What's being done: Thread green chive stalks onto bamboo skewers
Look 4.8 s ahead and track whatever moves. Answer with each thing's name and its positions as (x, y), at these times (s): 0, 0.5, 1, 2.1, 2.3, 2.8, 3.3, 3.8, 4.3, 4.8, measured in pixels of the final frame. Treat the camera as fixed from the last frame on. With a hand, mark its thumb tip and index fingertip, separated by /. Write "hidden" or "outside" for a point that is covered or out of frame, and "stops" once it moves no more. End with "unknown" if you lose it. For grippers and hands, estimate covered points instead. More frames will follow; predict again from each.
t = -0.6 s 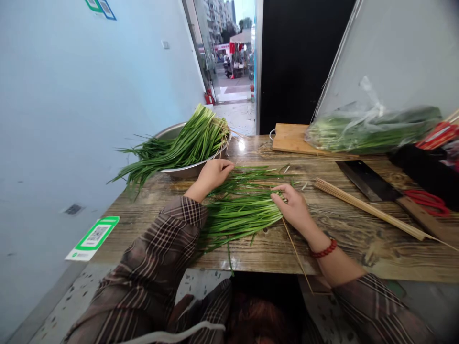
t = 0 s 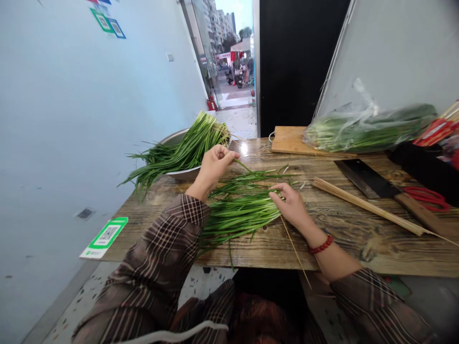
single green chive stalk: (235, 160) (237, 176) (234, 189) (234, 188) (235, 188) (237, 190) (237, 186) (233, 188) (237, 192) (237, 193)
left hand: (237, 152)/(229, 157) (251, 172)/(249, 172) (266, 182)/(266, 182) (264, 184)/(267, 178) (260, 183)/(263, 183) (267, 187)/(269, 189) (255, 178)/(259, 178) (252, 181)/(256, 181) (262, 185)/(265, 185) (264, 186)/(268, 187)
right hand: (271, 194)/(270, 191) (271, 193)/(270, 190) (272, 193)/(269, 188) (271, 192)/(269, 188) (278, 187)/(272, 186) (278, 189)/(275, 189) (290, 180)/(284, 182) (271, 196)/(272, 196) (271, 194)/(268, 190) (271, 194)/(269, 191)

